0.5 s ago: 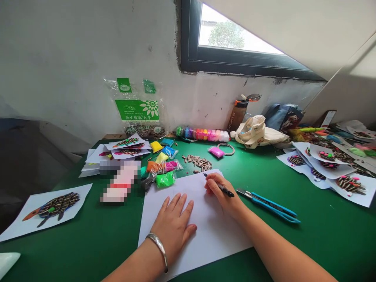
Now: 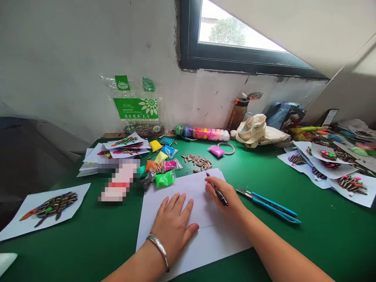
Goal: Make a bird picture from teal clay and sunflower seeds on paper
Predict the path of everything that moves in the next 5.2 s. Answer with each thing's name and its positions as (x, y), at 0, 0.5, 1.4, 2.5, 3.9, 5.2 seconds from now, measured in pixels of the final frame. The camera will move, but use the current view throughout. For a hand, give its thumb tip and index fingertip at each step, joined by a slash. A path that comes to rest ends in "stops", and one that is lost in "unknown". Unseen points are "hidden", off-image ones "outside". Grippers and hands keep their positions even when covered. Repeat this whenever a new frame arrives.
black pen: (217, 190) (215, 190) (212, 194) (211, 200) (213, 197) (212, 196)
left hand: (194, 224)/(193, 202) (195, 222)/(194, 202) (186, 218)/(188, 202) (185, 219)/(183, 199) stops
right hand: (208, 186)/(204, 181) (205, 185)/(202, 179) (199, 191)/(198, 192) (201, 199)/(198, 204) (202, 197)/(200, 201) (201, 195)/(201, 201)

